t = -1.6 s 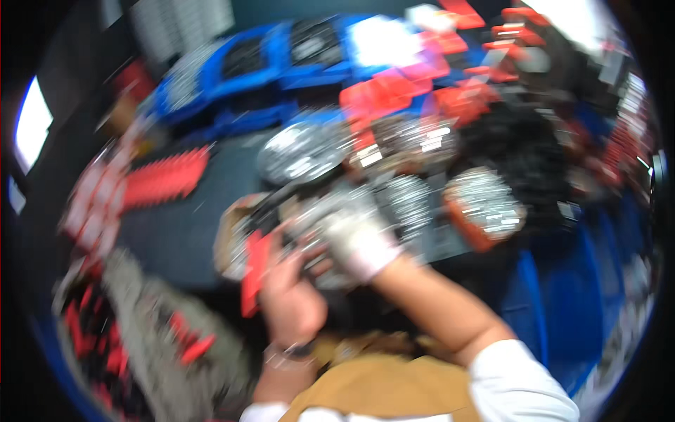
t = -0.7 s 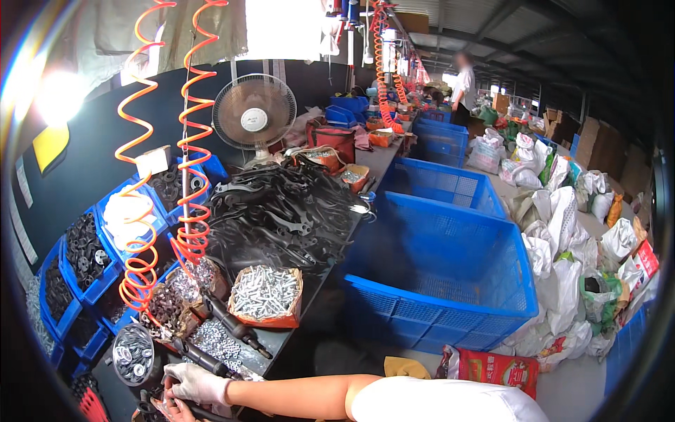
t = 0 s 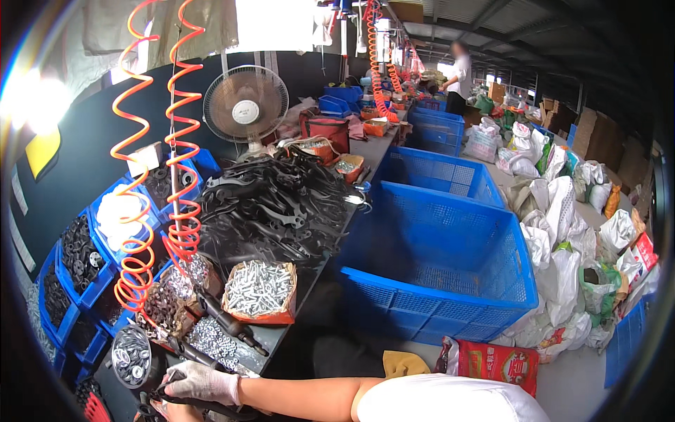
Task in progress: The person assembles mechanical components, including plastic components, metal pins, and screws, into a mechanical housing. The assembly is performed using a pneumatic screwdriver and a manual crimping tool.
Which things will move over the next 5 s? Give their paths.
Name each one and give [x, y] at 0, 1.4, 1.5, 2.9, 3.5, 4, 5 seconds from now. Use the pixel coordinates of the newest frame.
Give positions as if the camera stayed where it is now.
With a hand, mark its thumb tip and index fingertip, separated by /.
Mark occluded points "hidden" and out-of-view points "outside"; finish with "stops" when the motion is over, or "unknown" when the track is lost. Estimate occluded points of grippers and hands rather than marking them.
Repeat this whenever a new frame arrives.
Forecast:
black and red plier-like tool assembly: [174, 401] [191, 400] [191, 402] hidden [222, 390] [233, 392] [261, 369]
left hand: [187, 396]/[180, 385] [174, 383]/[168, 378] [174, 382]/[167, 378] unknown
right hand: [167, 391]/[165, 388] [174, 380]/[172, 387] [174, 381]/[171, 387] [193, 403]/[188, 394] [234, 386]/[230, 379] [270, 283]/[272, 280] [266, 350]/[265, 349]

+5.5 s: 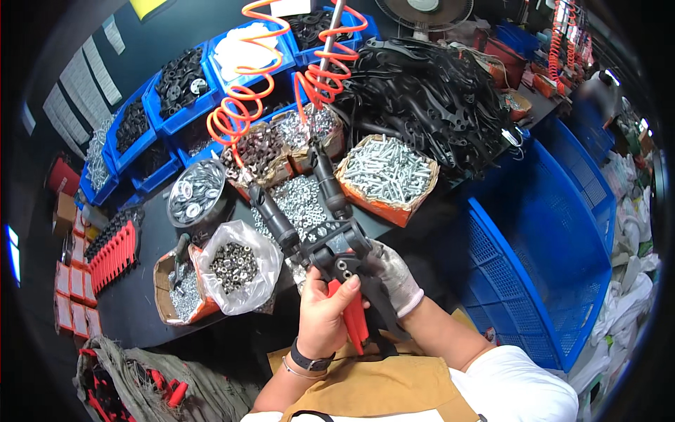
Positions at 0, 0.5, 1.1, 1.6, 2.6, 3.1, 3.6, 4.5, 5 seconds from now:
black and red plier-like tool assembly: [344, 269] [345, 266] [339, 274] [348, 274] [283, 274] [291, 289] [289, 299] [321, 330] [231, 299]
left hand: [356, 279]/[345, 255] [354, 280]/[347, 257] [342, 275]/[339, 259] [353, 278]/[343, 273] [271, 278]/[290, 264] [278, 292]/[302, 275] [282, 312]/[311, 292] [300, 317]/[323, 298] [214, 312]/[241, 267]
right hand: [361, 253]/[353, 254] [371, 249]/[362, 252] [360, 254]/[352, 257] [366, 267]/[348, 261] [332, 224]/[331, 210] [315, 279]/[314, 272] [321, 305]/[326, 299] [344, 306]/[331, 295] [337, 241]/[333, 217]

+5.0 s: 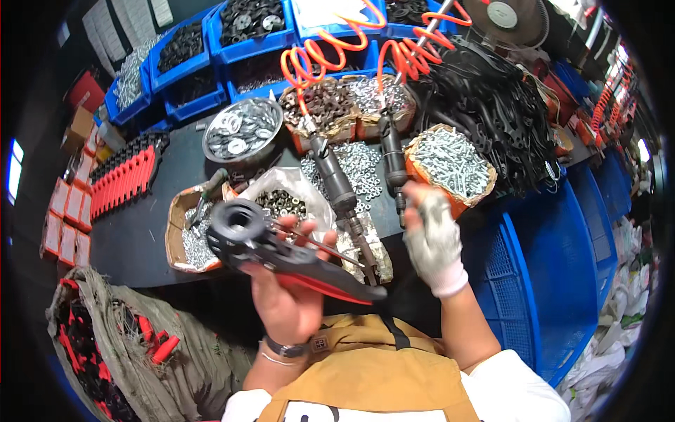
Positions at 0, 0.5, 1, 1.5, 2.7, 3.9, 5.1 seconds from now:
black and red plier-like tool assembly: [276, 256] [331, 242] [371, 254] [383, 266] [362, 181] [351, 259] [366, 266]
pneumatic screwdriver with short bit: [392, 156] [385, 136] [513, 231] [509, 313] [467, 182] [418, 157] [498, 288]
left hand: [254, 268]/[294, 222] [333, 251]/[344, 229] [384, 268]/[372, 248] [399, 281]/[386, 256] [376, 183]/[385, 178] [362, 265]/[358, 231] [385, 276]/[370, 251]
right hand: [395, 218]/[400, 192] [381, 159]/[409, 119] [513, 275]/[546, 166] [476, 337]/[547, 248] [439, 182]/[479, 132] [385, 165]/[396, 134] [469, 312]/[526, 218]

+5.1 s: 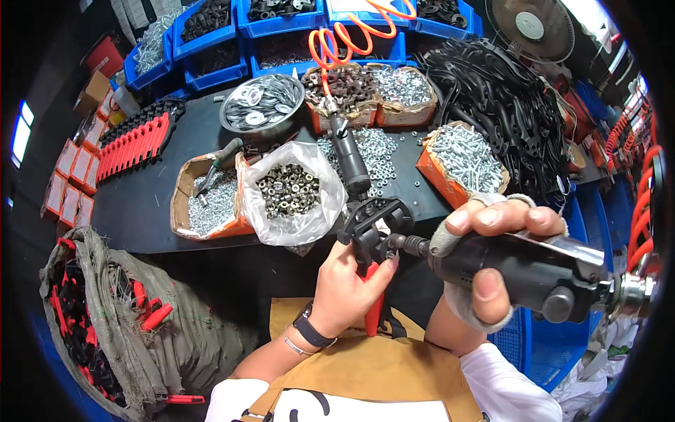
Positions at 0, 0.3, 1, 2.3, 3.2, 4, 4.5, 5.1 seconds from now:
black and red plier-like tool assembly: [373, 249] [379, 243] [382, 239] [386, 162] [356, 224] [380, 244] [387, 246] [352, 248]
pneumatic screwdriver with short bit: [517, 271] [509, 281] [542, 271] [477, 155] [434, 132] [523, 252] [514, 268] [417, 129]
left hand: [391, 262]/[379, 235] [394, 257]/[385, 230] [394, 248]/[394, 236] [397, 157]/[402, 158] [367, 226]/[361, 195] [400, 259]/[386, 229] [400, 261]/[392, 238] [361, 256]/[364, 234]
right hand: [482, 299]/[545, 207] [488, 308]/[552, 219] [542, 284]/[583, 206] [455, 161]/[483, 122] [402, 145]/[420, 119] [507, 297]/[562, 193] [500, 280]/[547, 190] [397, 139]/[414, 114]

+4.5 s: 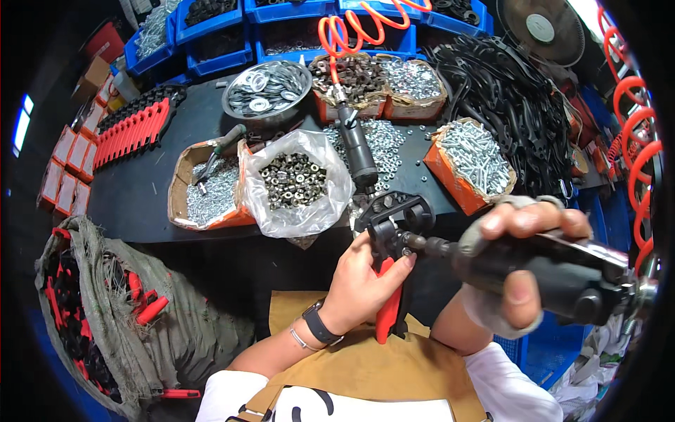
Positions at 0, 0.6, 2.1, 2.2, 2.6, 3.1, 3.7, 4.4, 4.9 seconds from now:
black and red plier-like tool assembly: [392, 243] [356, 243] [356, 243] [355, 244] [355, 245] [317, 220] [348, 244] [306, 243] [325, 242]
pneumatic screwdriver with short bit: [538, 274] [432, 124] [400, 143] stops
pneumatic screwdriver with long socket: [356, 150] [356, 150] [356, 150] [356, 150] [356, 150] [362, 138] [532, 310] [362, 104] [356, 149]
left hand: [405, 259]/[397, 235] [366, 252]/[368, 229] [359, 251]/[369, 227] [359, 251]/[369, 227] [360, 255]/[370, 230] [325, 231]/[328, 213] [365, 262]/[346, 229] [318, 259]/[310, 212] [296, 247]/[338, 220]
right hand: [516, 284]/[565, 196] [407, 133]/[425, 108] [431, 167]/[428, 165] [432, 169]/[429, 167] [422, 188]/[418, 181] [357, 146]/[376, 113] [520, 382]/[617, 260] [343, 128]/[350, 108] [344, 210]/[345, 224]

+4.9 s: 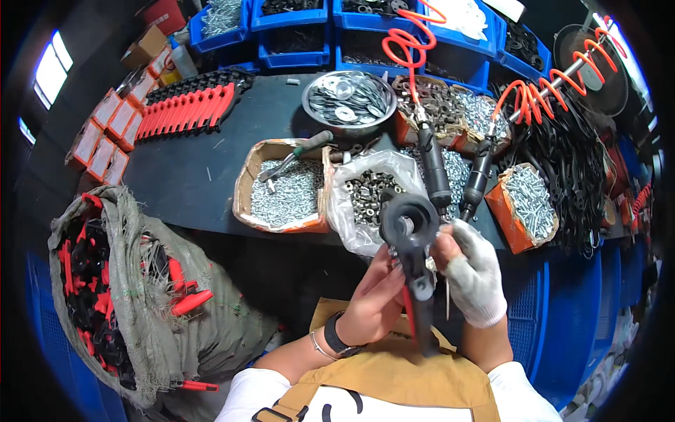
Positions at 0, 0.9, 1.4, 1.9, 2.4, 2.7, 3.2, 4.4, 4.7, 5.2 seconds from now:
black and red plier-like tool assembly: [413, 264] [398, 245] [443, 257] [461, 270] [433, 266] [425, 254] [414, 248] [432, 263] [413, 265] [320, 226]
pneumatic screwdriver with short bit: [479, 174] [490, 149] [590, 255] [580, 305] [560, 231] [525, 189] [474, 139] [465, 191] stops
pneumatic screwdriver with long socket: [433, 169] [433, 169] [433, 169] [433, 169] [433, 169] [433, 169] [433, 169] [577, 324] [507, 171] [400, 149]
thin metal pin: [447, 290] [439, 276] hidden hidden hidden [452, 296] hidden hidden hidden hidden
left hand: [390, 266]/[423, 244] [382, 255]/[419, 227] [452, 281]/[444, 249] [472, 303]/[463, 279] [450, 294]/[442, 260] [435, 273]/[432, 242] [431, 272]/[436, 247] [446, 295]/[434, 272] [431, 293]/[425, 260] [293, 246]/[352, 243]
right hand: [440, 237]/[432, 250] [464, 181]/[490, 153] [586, 289]/[603, 199] [562, 311]/[597, 270] [533, 222]/[559, 194] [498, 186]/[512, 169] [460, 155]/[482, 135] [550, 357]/[612, 281] [491, 168]/[495, 144] [381, 202]/[381, 184]

